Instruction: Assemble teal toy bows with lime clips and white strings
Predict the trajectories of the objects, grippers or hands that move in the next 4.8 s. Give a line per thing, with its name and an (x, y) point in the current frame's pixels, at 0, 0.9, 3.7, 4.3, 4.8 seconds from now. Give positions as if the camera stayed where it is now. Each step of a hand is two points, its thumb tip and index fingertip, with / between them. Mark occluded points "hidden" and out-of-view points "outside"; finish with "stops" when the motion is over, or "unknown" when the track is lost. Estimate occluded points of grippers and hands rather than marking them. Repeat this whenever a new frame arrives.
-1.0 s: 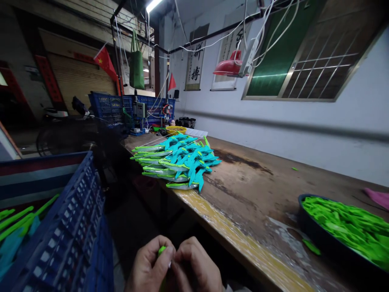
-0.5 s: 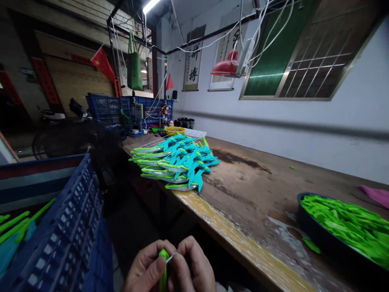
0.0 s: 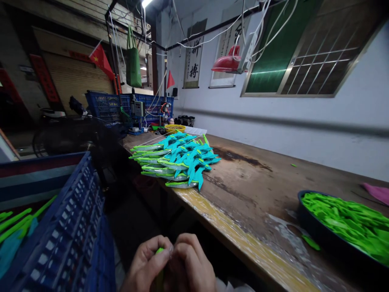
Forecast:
teal toy bow with lime tips: (159, 269) (158, 278) outside hidden hidden
left hand: (167, 249)/(169, 255) (171, 249)/(169, 261) outside outside outside

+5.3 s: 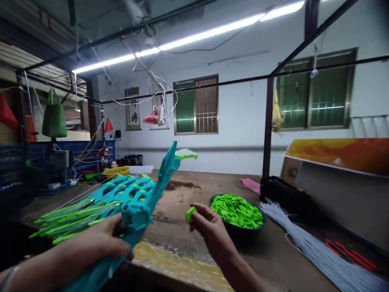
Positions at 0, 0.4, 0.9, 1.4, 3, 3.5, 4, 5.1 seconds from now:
teal toy bow with lime tips: (28, 281) (152, 241) (144, 248) (146, 268) outside (127, 280) (129, 268) (137, 271)
lime plastic clip: (191, 214) (172, 249) (158, 250) (151, 264) outside hidden hidden hidden
lime plastic clip: hidden hidden hidden hidden (210, 234) (210, 234) hidden (144, 275)
right hand: (193, 209)/(192, 207) (174, 246)/(173, 237) (155, 255)/(157, 242) (154, 259)/(154, 261) outside/(136, 273) (140, 291)/(145, 266) (212, 238)/(214, 234) (149, 263)/(147, 266)

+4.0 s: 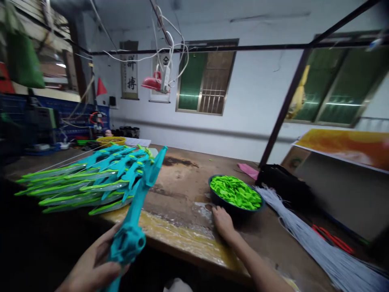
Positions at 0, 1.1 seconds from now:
teal toy bow with lime tips: (128, 242) (138, 252)
left hand: (119, 256)/(125, 226) (138, 265)/(137, 235)
right hand: (209, 214)/(211, 210) (155, 249)/(152, 251)

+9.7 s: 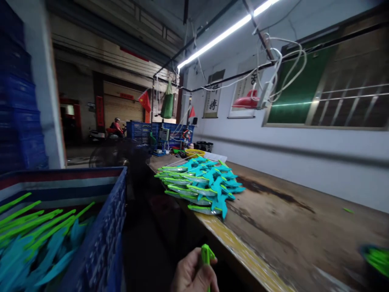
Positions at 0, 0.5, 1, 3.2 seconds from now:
teal toy bow with lime tips: hidden (197, 285) (190, 290) hidden
white string: hidden (213, 275) (200, 282) (242, 290)

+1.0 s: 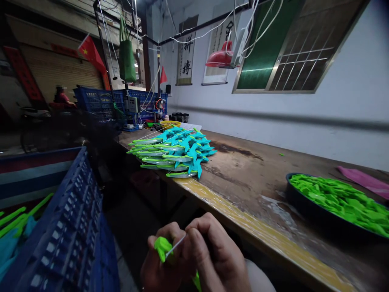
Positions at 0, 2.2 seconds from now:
white string: (176, 246) (217, 240)
right hand: (191, 230)/(184, 250) (227, 216)/(219, 220)

